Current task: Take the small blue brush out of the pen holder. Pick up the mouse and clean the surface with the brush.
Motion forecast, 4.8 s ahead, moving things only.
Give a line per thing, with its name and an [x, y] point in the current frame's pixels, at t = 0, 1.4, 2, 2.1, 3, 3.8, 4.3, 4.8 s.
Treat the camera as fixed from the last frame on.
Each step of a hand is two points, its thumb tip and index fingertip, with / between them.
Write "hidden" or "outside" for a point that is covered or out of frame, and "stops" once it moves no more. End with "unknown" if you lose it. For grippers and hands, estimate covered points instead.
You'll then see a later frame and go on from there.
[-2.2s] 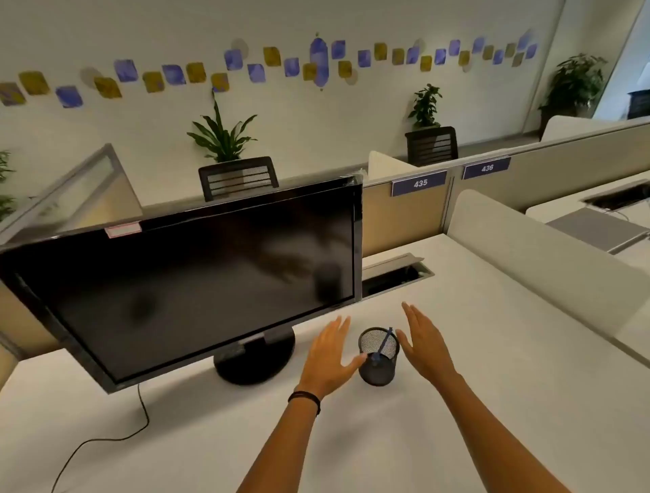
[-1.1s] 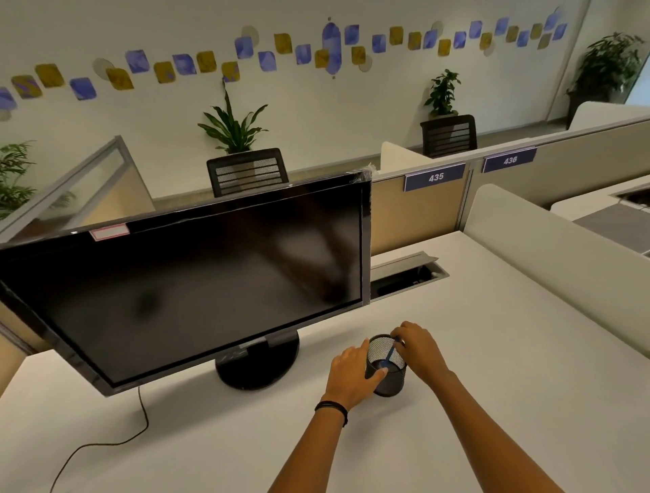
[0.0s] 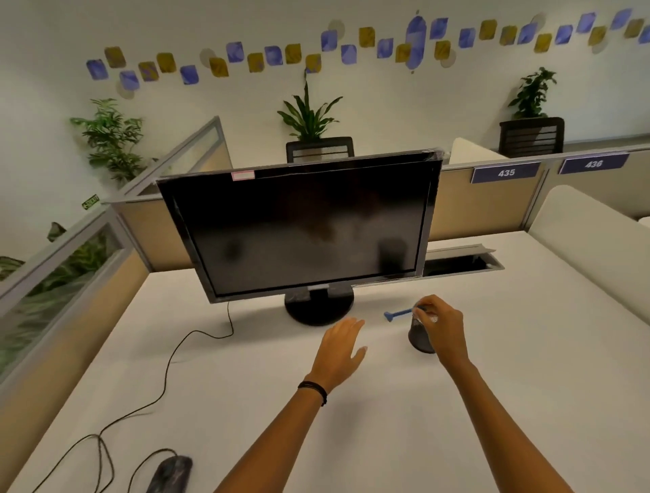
small blue brush: [402, 313] [229, 425] [244, 438] [245, 440] [213, 466] outside outside outside
dark wired computer mouse: [170, 478] [170, 478] outside outside outside outside outside outside
left hand: [367, 344]/[361, 318] outside outside outside outside outside outside outside
right hand: [419, 312]/[420, 306] [246, 410]/[246, 411] [262, 424]/[263, 424] [264, 425]/[264, 426] [237, 452]/[235, 450] outside outside outside

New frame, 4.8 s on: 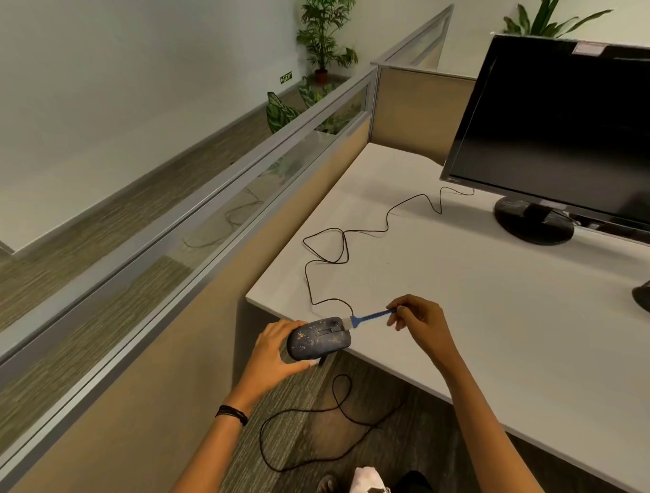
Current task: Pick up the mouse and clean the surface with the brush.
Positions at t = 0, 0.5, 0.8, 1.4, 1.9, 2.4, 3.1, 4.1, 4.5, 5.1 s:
small blue brush: [371, 316] [373, 330] [377, 331] [376, 334] [371, 314] [373, 332] [368, 331] [367, 333] [367, 334] [355, 324]
dark wired computer mouse: [319, 338] [318, 341] [319, 340] [319, 338] [319, 336] [317, 333] [312, 333] [312, 332] [310, 333] [302, 341]
left hand: [319, 361]/[309, 323] [319, 364]/[309, 326] [318, 362]/[308, 325] [316, 361]/[307, 323] [317, 358]/[307, 320] [315, 356]/[305, 318] [312, 355]/[301, 317] [310, 355]/[300, 317] [309, 356]/[298, 318] [301, 364]/[291, 324]
right hand: [400, 308]/[386, 310] [401, 315]/[386, 319] [406, 316]/[391, 320] [403, 316]/[388, 320] [401, 309]/[386, 311] [401, 313]/[385, 317] [396, 313]/[381, 316] [394, 316]/[379, 319] [394, 316]/[379, 320] [380, 315]/[368, 318]

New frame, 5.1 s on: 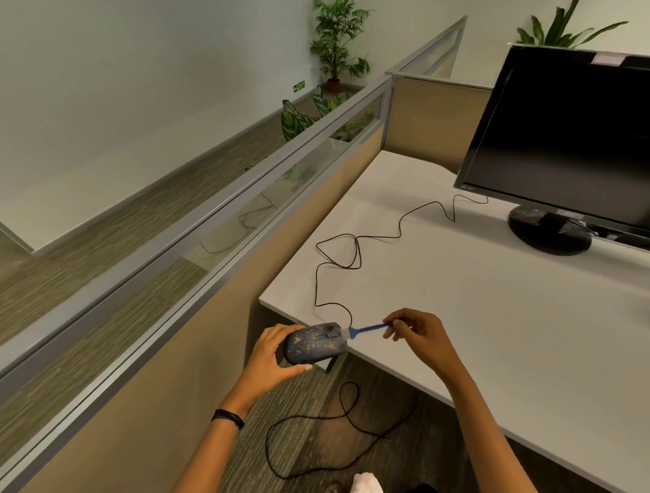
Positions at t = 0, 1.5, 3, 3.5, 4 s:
small blue brush: [370, 328] [369, 341] [366, 329] [358, 335] [354, 326]
right hand: [395, 320]/[382, 323] [388, 325]/[377, 330] [386, 318]/[373, 321] [380, 327]/[365, 329] [377, 325]/[363, 324]

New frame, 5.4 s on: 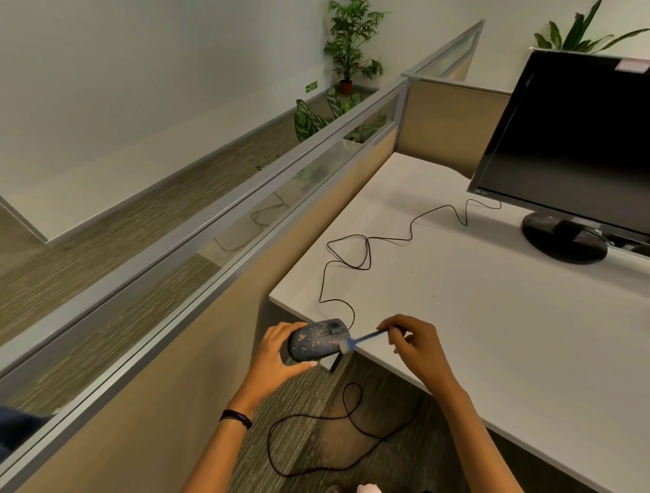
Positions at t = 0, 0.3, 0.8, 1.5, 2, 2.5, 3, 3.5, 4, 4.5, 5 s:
small blue brush: [368, 336] [369, 336] [372, 348] [374, 337] [379, 348] [375, 340] [372, 327] [371, 337] [367, 322] [365, 329] [370, 343]
dark wired computer mouse: [319, 340] [320, 341] [323, 341] [326, 341] [328, 341] [329, 338] stops
left hand: [318, 362]/[308, 325] [321, 363]/[310, 325] [321, 363]/[311, 326] [326, 363]/[313, 324] [328, 363]/[315, 325] [329, 361]/[315, 323] [330, 359]/[318, 321] stops
right hand: [390, 328]/[376, 328] [392, 327]/[379, 328] [394, 332]/[379, 335] [400, 331]/[385, 330] [401, 335]/[388, 336] [397, 333]/[384, 332] [394, 326]/[380, 323] [390, 326]/[378, 327] [386, 321]/[375, 318] [387, 324]/[374, 322] [391, 330]/[376, 332]

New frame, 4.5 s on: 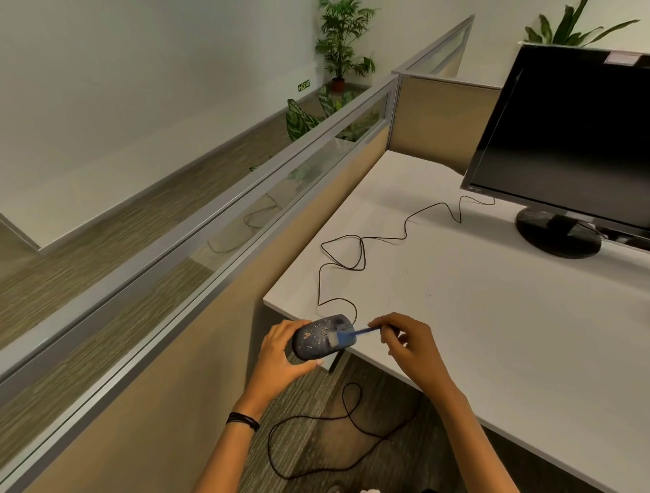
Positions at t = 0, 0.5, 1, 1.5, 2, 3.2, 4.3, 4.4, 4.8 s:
small blue brush: [359, 332] [364, 347] [359, 342] [358, 337] [362, 354] [357, 325] [357, 323] stops
right hand: [381, 327]/[367, 326] [385, 332]/[370, 336] [380, 331]/[367, 334] [381, 333]/[366, 332] [384, 337]/[370, 342] [380, 322]/[365, 321] [380, 314]/[367, 315] [378, 313]/[365, 314] [374, 310]/[363, 310]

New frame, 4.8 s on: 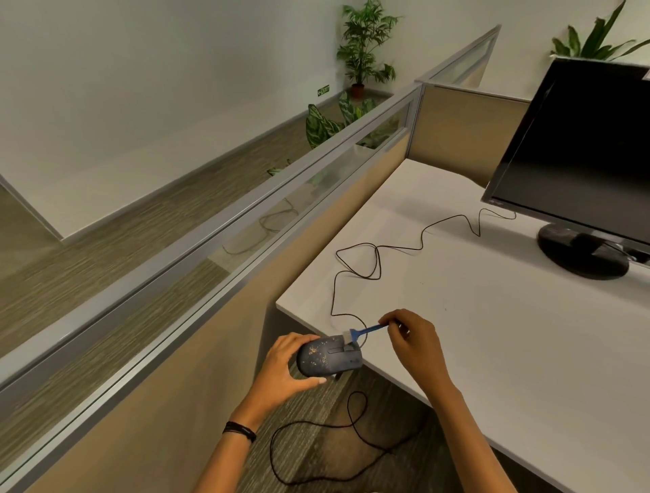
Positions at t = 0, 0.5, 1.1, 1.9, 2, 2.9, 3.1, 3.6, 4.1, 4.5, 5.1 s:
small blue brush: [370, 329] [358, 336] [371, 327] [355, 333] [352, 327] [348, 326] [350, 340] [352, 332] [355, 331] [351, 337] [357, 337]
right hand: [389, 322]/[378, 322] [380, 324]/[368, 326] [394, 322]/[382, 321] [377, 325]/[365, 324] [372, 326]/[360, 323] [368, 323]/[356, 321] [370, 326]/[357, 330] [374, 326]/[361, 326] stops

